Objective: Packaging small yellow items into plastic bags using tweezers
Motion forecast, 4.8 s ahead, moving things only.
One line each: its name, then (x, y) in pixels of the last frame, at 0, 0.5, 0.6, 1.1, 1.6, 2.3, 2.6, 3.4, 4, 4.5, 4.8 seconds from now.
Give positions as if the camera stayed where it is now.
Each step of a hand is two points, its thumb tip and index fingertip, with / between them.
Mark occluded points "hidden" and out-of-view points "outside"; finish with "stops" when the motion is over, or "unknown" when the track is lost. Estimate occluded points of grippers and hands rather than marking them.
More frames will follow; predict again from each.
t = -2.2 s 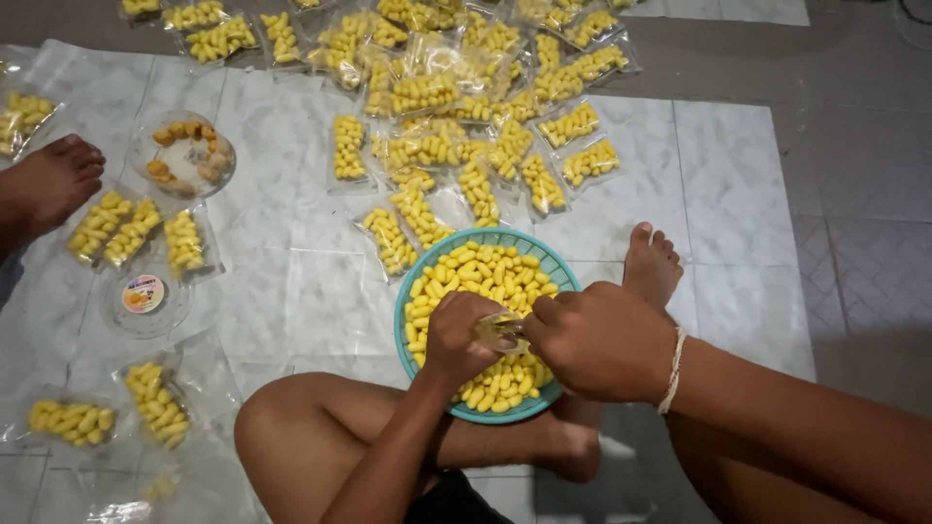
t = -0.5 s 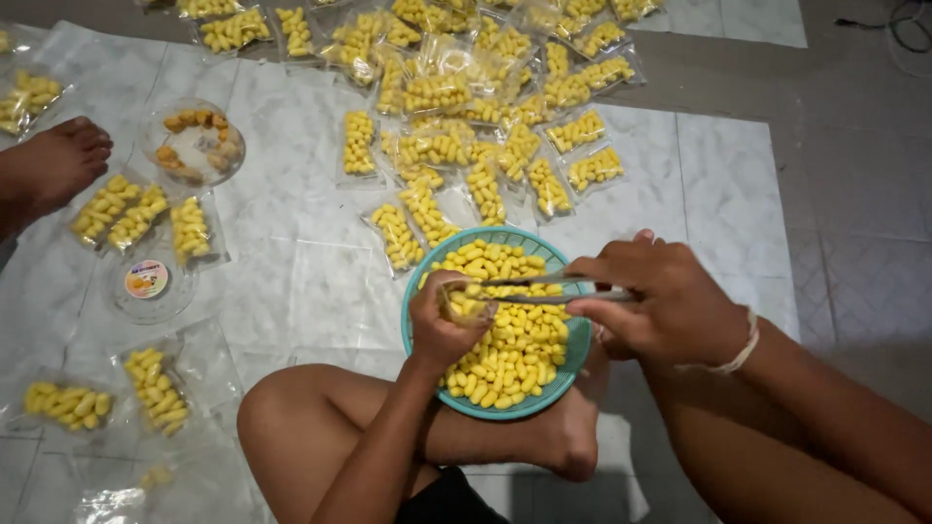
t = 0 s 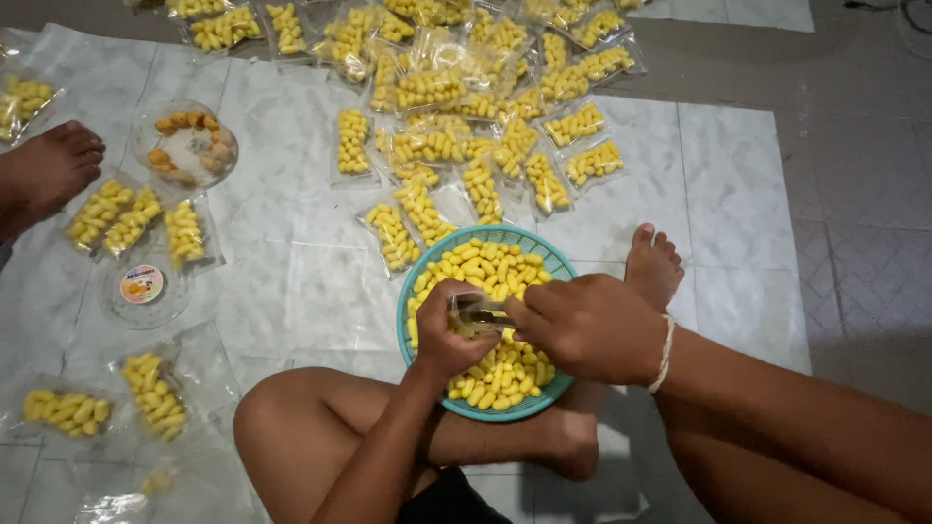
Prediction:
metal tweezers: (499, 314) (505, 315) (505, 314) (548, 284) (570, 284) (574, 280) (579, 276) (570, 272) (559, 305) (508, 297) (519, 299)
left hand: (504, 319)/(475, 296) (506, 315)/(475, 292) (509, 317)/(479, 291) (496, 304)/(472, 288) (492, 304)/(470, 290) (492, 306)/(470, 292) (492, 310)/(470, 292) (496, 307)/(472, 291) (508, 315)/(483, 281) stops
right hand: (513, 327)/(517, 315) (517, 332)/(520, 311) (517, 332)/(518, 312) (555, 307)/(548, 271) (584, 302)/(582, 273) (590, 297)/(589, 270) (593, 296)/(593, 265) (577, 291)/(579, 262) (575, 332)/(566, 294) (524, 315)/(528, 299) (531, 314)/(529, 286)

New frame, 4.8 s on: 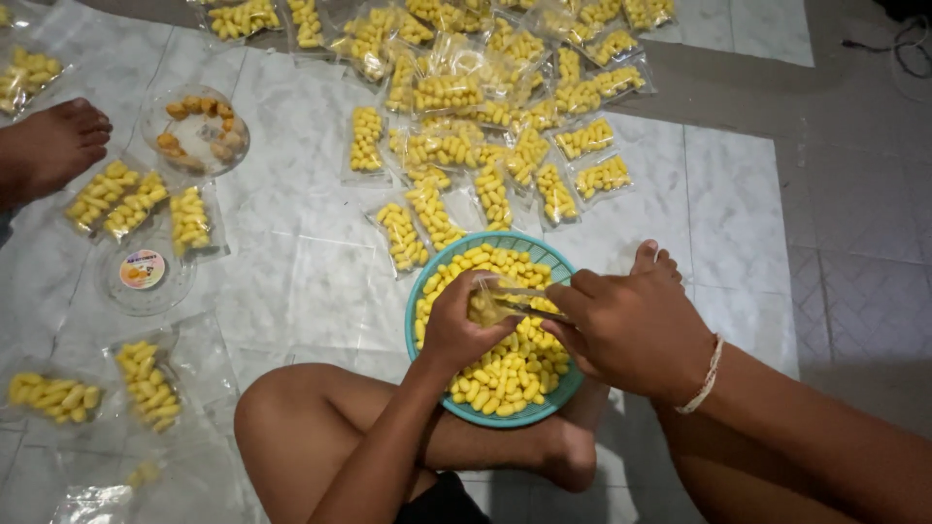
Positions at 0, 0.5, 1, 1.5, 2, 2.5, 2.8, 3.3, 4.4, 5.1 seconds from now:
metal tweezers: (537, 303) (528, 303) (531, 308) (525, 311) (524, 310) (579, 260) (555, 314) (555, 311) (533, 305) (541, 308)
clear plastic bag of yellow pieces: (491, 303) (487, 304) (493, 306) (493, 307) (498, 317) (471, 297) (468, 297) (463, 294) (488, 307) (493, 313)
left hand: (517, 316)/(495, 277) (520, 321)/(494, 278) (519, 325)/(498, 282) (523, 325)/(498, 287) (530, 327)/(505, 295) (506, 304)/(474, 284) (503, 304)/(475, 287) (499, 300)/(468, 283) (516, 321)/(490, 287) (524, 327)/(498, 289)
right hand: (550, 318)/(548, 290) (545, 316)/(537, 288) (547, 318)/(545, 301) (538, 315)/(547, 310) (550, 311)/(552, 313) (583, 289)/(589, 259) (568, 327)/(579, 304) (562, 318)/(570, 298) (550, 316)/(539, 290) (556, 322)/(559, 304)

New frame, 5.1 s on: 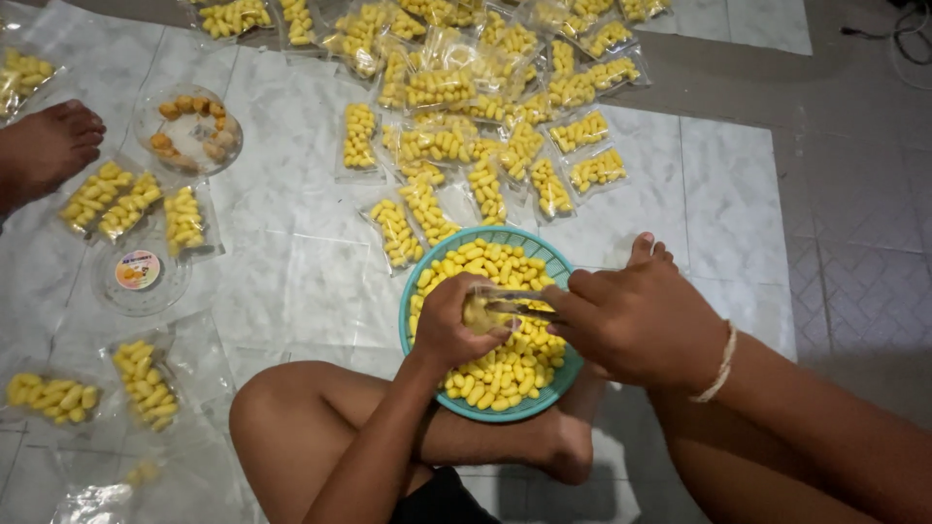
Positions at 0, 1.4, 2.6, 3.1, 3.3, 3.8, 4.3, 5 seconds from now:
metal tweezers: (530, 304) (517, 309) (526, 308) (516, 312) (532, 304) (565, 321) (557, 335) (560, 309)
clear plastic bag of yellow pieces: (486, 310) (490, 313) (488, 310) (493, 316) (487, 307) (465, 292) stops
left hand: (517, 324)/(491, 286) (519, 327)/(495, 289) (519, 325)/(492, 285) (524, 327)/(500, 292) (515, 320)/(490, 287) (497, 295)/(464, 275) stops
right hand: (545, 318)/(548, 300) (537, 319)/(552, 320) (542, 314)/(550, 313) (536, 314)/(559, 326) (548, 323)/(548, 298) (577, 335)/(580, 311) (563, 351)/(584, 334) (573, 321)/(573, 300)

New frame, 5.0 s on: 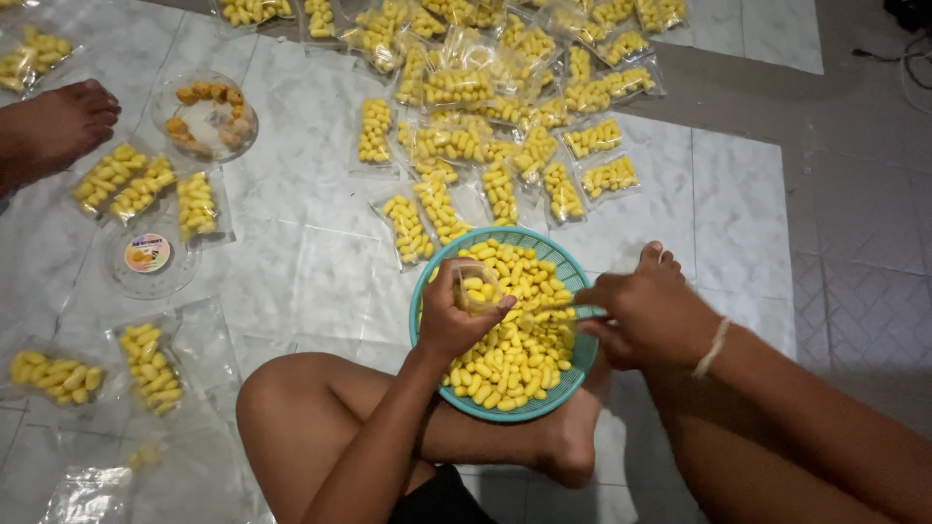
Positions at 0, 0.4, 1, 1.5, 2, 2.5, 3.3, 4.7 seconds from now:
metal tweezers: (571, 313) (584, 300) (592, 281) (604, 270) (580, 317) (594, 276) (550, 303) (574, 301)
clear plastic bag of yellow pieces: (478, 290) (498, 305) (496, 303) (494, 299) (494, 300) (494, 300) (499, 304) (473, 304)
left hand: (511, 297)/(479, 273) (524, 317)/(501, 280) (523, 319)/(495, 277) (522, 315)/(492, 279) (519, 314)/(493, 279) (521, 316)/(494, 278) (522, 321)/(501, 279) (471, 269)/(460, 278)
right hand: (584, 325)/(584, 304) (602, 330)/(594, 286) (606, 314)/(610, 268) (611, 290)/(620, 255) (594, 328)/(594, 301) (606, 295)/(611, 264) (564, 321)/(561, 293) (584, 317)/(589, 290)

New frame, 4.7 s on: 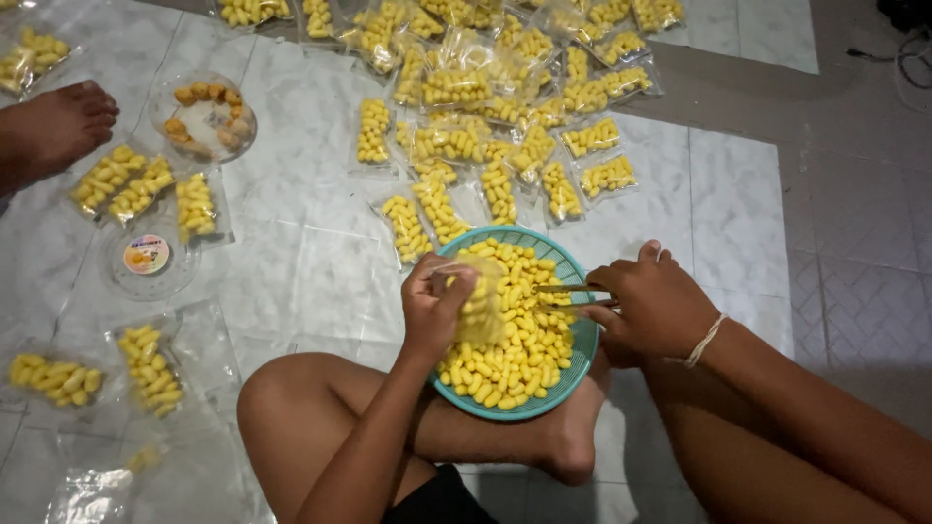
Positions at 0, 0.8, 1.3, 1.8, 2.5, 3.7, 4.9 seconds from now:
metal tweezers: (577, 297) (537, 301) stops
clear plastic bag of yellow pieces: (476, 300) (528, 355) (560, 374) (552, 372) (554, 375) (575, 411) (590, 490)
left hand: (474, 264)/(463, 274) (513, 304)/(510, 308) (539, 328)/(534, 328) (535, 332)/(531, 335) (534, 336)/(526, 345) (556, 352)/(549, 366) (573, 444)/(564, 442)
right hand: (586, 313)/(591, 286) (555, 321)/(550, 312) (570, 319)/(580, 329) (569, 328)/(579, 337) (575, 334)/(587, 340) (575, 360)/(591, 360) (598, 437)/(621, 451)

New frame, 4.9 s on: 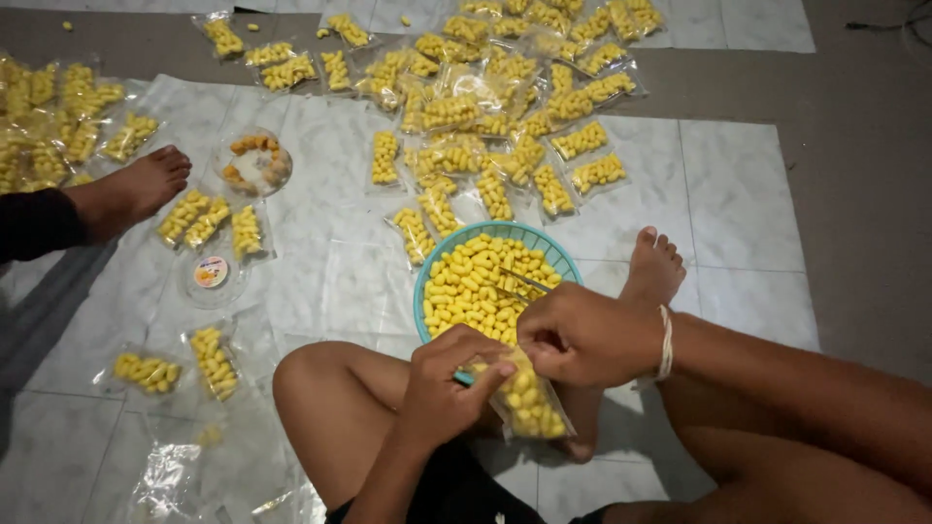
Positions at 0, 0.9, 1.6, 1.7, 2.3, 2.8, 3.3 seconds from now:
clear plastic bag of yellow pieces: (527, 396) (541, 434) (543, 424) (542, 395) (544, 385) (557, 396) (558, 397)
left hand: (508, 356)/(505, 359) (524, 350)/(519, 370) (521, 358)/(515, 361) (519, 360)/(512, 349) (507, 344)/(514, 338) (516, 347)/(515, 359) (517, 353)/(512, 359)
right hand: (535, 355)/(553, 363) (530, 360)/(542, 365) (529, 357)/(533, 364) (527, 346)/(534, 359) (534, 331)/(539, 339) (533, 335)/(537, 347) (541, 335)/(540, 349)

